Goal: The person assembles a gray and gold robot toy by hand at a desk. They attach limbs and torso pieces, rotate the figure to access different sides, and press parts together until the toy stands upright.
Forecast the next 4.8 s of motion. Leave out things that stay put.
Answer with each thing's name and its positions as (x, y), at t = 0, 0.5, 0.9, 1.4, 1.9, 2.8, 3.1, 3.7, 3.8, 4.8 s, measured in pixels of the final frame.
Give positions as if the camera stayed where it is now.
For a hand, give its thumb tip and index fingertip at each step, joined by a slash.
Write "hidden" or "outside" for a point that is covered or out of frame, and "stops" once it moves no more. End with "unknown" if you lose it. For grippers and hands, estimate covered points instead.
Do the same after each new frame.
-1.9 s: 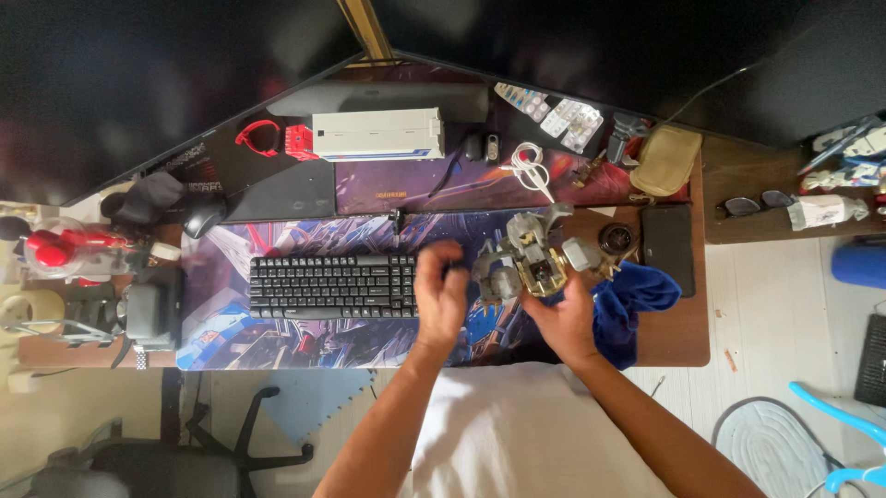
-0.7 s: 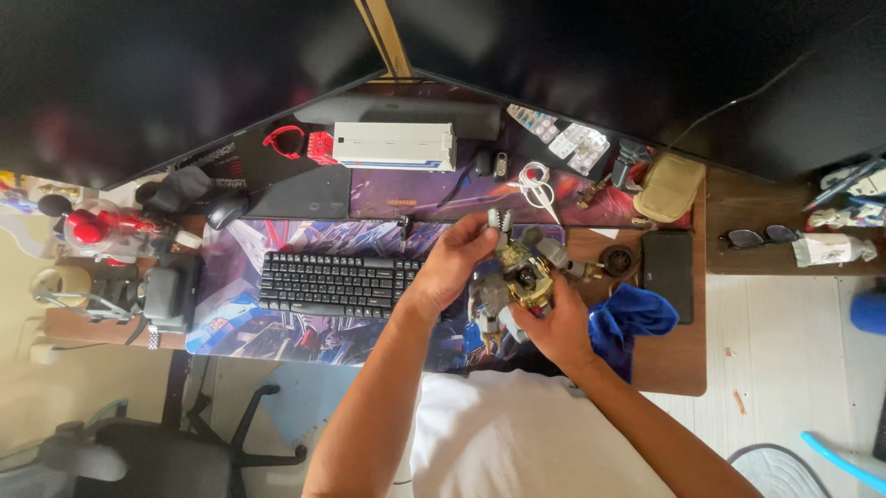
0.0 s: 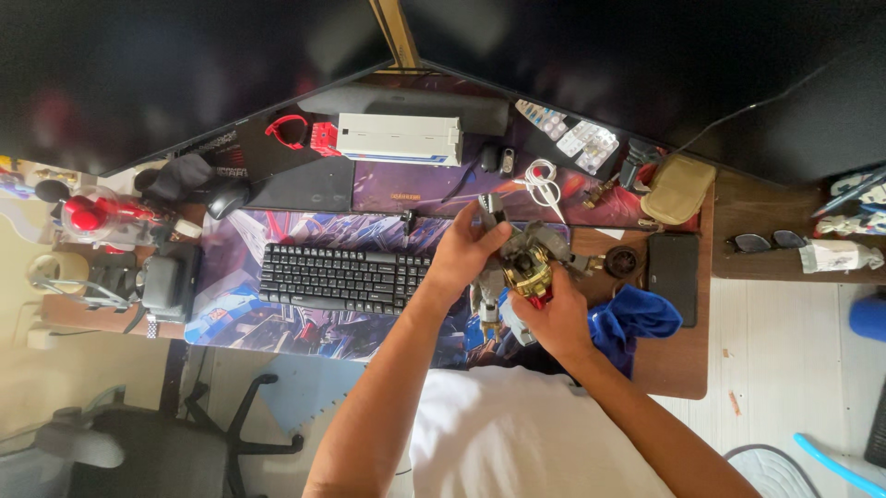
gray and gold robot toy: (525, 266) (527, 266) (517, 265) (515, 256) (526, 268) (540, 254) (541, 258) (537, 268) (537, 267) (543, 274)
left hand: (508, 225)/(489, 201) (514, 245)/(475, 217) (521, 271)/(462, 215) (529, 294)/(469, 203) (532, 318)/(500, 228) (535, 258)/(506, 209) (527, 255)/(507, 209) (520, 251)/(506, 220) (521, 253)/(504, 221) (529, 281)/(526, 255)
right hand: (512, 295)/(537, 266) (513, 292)/(534, 259) (513, 304)/(535, 283) (517, 300)/(555, 254) (508, 308)/(537, 260) (531, 280)/(564, 253) (525, 282)/(560, 255) (521, 291)/(557, 267) (521, 292)/(557, 268) (531, 302)/(567, 274)

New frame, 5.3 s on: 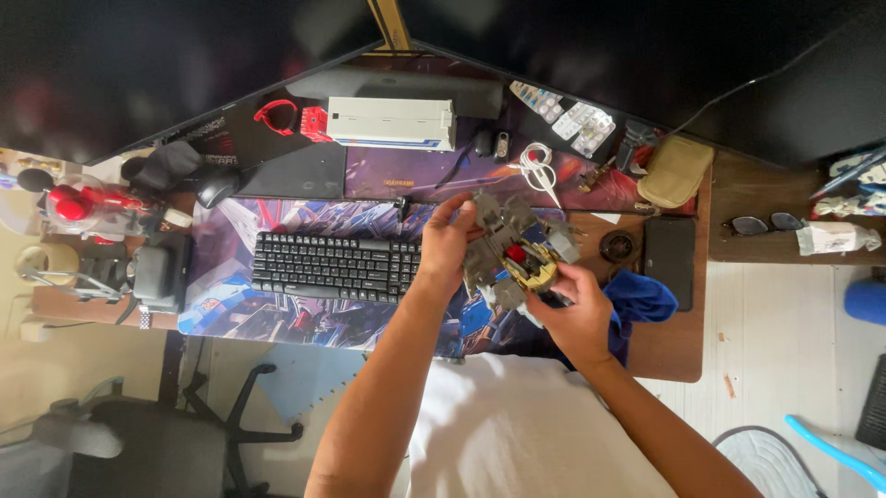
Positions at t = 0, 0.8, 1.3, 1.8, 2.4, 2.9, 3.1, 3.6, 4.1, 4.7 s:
gray and gold robot toy: (518, 253) (515, 241) (528, 242) (526, 239) (525, 249) (528, 251) (526, 255) (533, 265) (526, 267) (509, 242)
left hand: (471, 205)/(475, 197) (488, 220)/(469, 177) (512, 220)/(509, 211) (559, 297)/(528, 244) (512, 243)/(507, 251) (507, 258)/(501, 211) (512, 267)/(522, 240) (534, 285)/(531, 267) (538, 303)/(519, 272) (505, 274)/(498, 256)
right hand: (528, 295)/(557, 265) (518, 274)/(546, 246) (524, 279)/(556, 251) (535, 282)/(561, 256) (522, 289)/(550, 259) (538, 288)/(558, 263) (557, 278)/(552, 275) (545, 298)/(546, 284) (545, 304)/(549, 280) (519, 286)/(525, 260)

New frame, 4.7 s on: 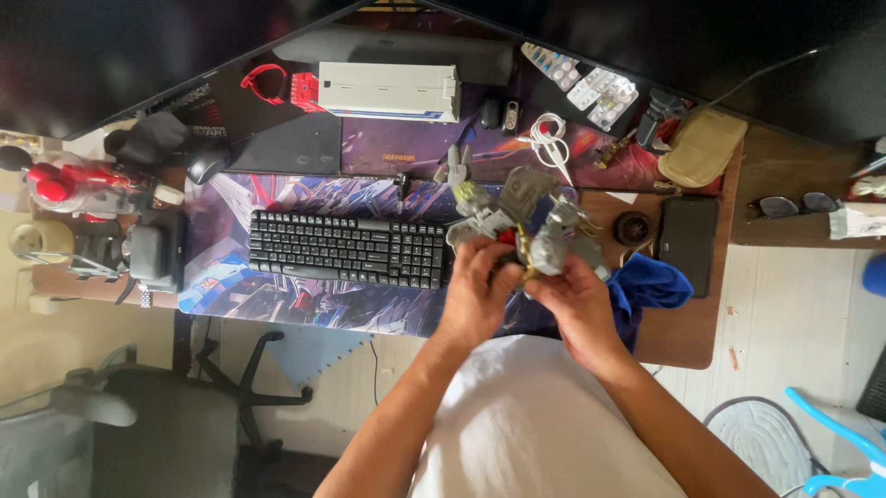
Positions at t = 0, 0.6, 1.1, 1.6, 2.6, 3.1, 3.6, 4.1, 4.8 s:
gray and gold robot toy: (521, 235) (502, 256) (496, 247) (497, 241) (491, 241) (518, 239) (533, 232) (502, 232) (370, 253)
left hand: (516, 270)/(508, 250) (502, 223)/(486, 208) (493, 298)/(473, 292) (485, 295)/(486, 286) (484, 287)/(491, 276) (510, 303)/(493, 271) (490, 258)/(478, 250) (470, 266)/(450, 258) (351, 300)/(333, 277)
right hand: (531, 283)/(536, 254) (502, 284)/(502, 290) (514, 270)/(500, 278) (525, 257)/(510, 275) (512, 270)/(502, 272) (510, 255)/(505, 257) (517, 250)/(518, 248) (482, 244)/(486, 239) (372, 288)/(371, 271)

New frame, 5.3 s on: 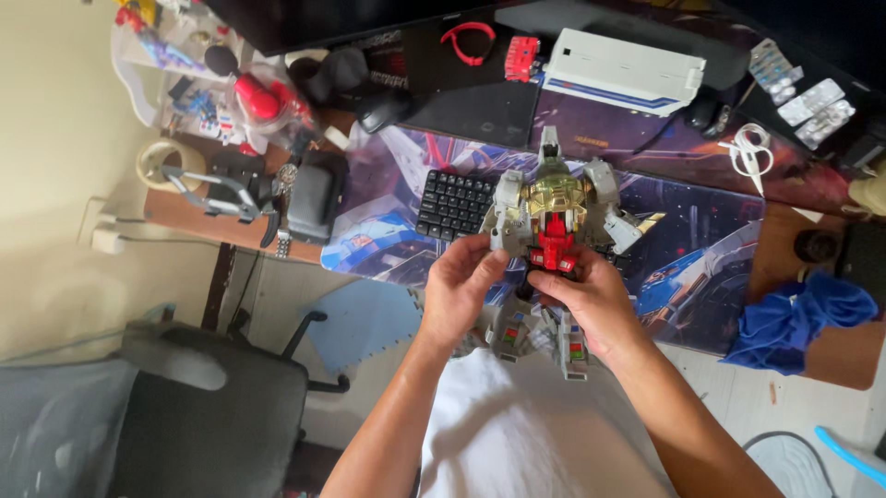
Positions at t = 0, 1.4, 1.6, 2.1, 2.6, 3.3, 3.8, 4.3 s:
gray and gold robot toy: (554, 239) (592, 242) (594, 237) (598, 241) (599, 212) (618, 213) (634, 215) (675, 180)
left hand: (499, 253)/(495, 239) (493, 187)/(496, 150) (537, 216)/(542, 180) (547, 255)/(537, 187) (566, 231)/(559, 182) (544, 198)/(559, 201) (555, 189)/(543, 151) (631, 270)/(625, 209)
right hand: (537, 278)/(542, 255) (570, 280)/(579, 250) (564, 277)/(580, 242) (555, 278)/(582, 243) (556, 268)/(599, 218) (566, 259)/(626, 206) (579, 261)/(672, 206) (635, 215)/(695, 192)

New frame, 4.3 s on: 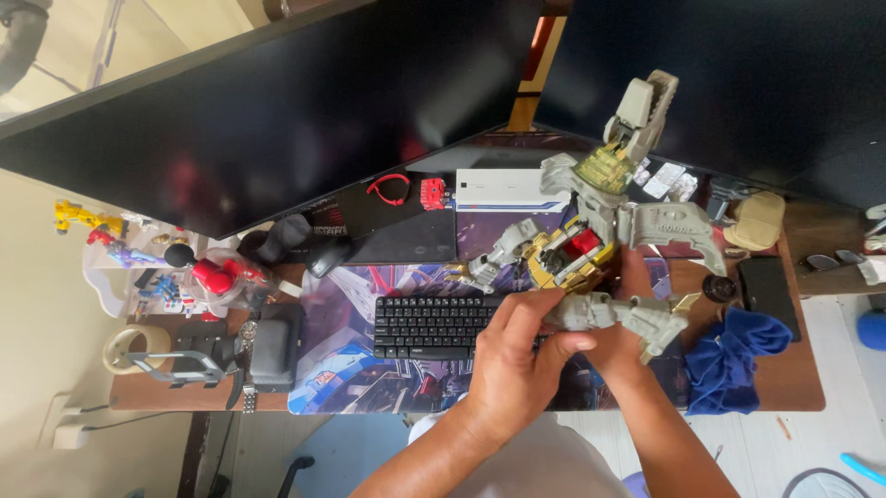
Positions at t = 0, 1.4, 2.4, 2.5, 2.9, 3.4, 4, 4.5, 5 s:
gray and gold robot toy: (581, 252) (548, 297) (547, 293) (545, 294) (549, 292) (551, 296) (540, 312) (531, 304) (512, 290)
left hand: (589, 340)/(559, 293) (491, 276)/(453, 237) (519, 317)/(486, 253) (515, 316)/(489, 257) (527, 315)/(500, 254) (523, 317)/(500, 267) (551, 356)/(523, 262) (547, 346)/(506, 264) (539, 321)/(501, 255)
right hand: (566, 283)/(599, 248) (547, 355)/(552, 286) (525, 352)/(535, 288) (522, 356)/(534, 288) (523, 345)/(540, 292) (520, 337)/(546, 292) (532, 366)/(538, 296) (566, 252)/(577, 209) (540, 297)/(556, 250)

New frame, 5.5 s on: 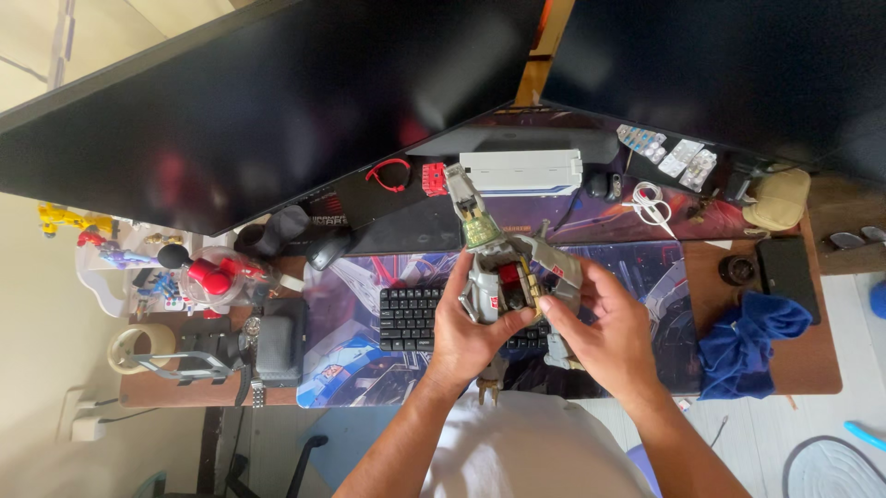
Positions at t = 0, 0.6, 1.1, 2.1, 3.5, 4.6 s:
gray and gold robot toy: (509, 282) (502, 285) (509, 292) (536, 317) stops
left hand: (533, 313)/(484, 247) (524, 314)/(473, 252) (518, 323)/(472, 257) (537, 328)/(512, 275) (537, 352)/(524, 308) (524, 332)/(498, 268)
right hand: (545, 301)/(559, 259) (544, 307)/(546, 285) (549, 318)/(552, 290) (554, 315)/(545, 281) (552, 301)/(541, 285) (554, 296)/(535, 293)

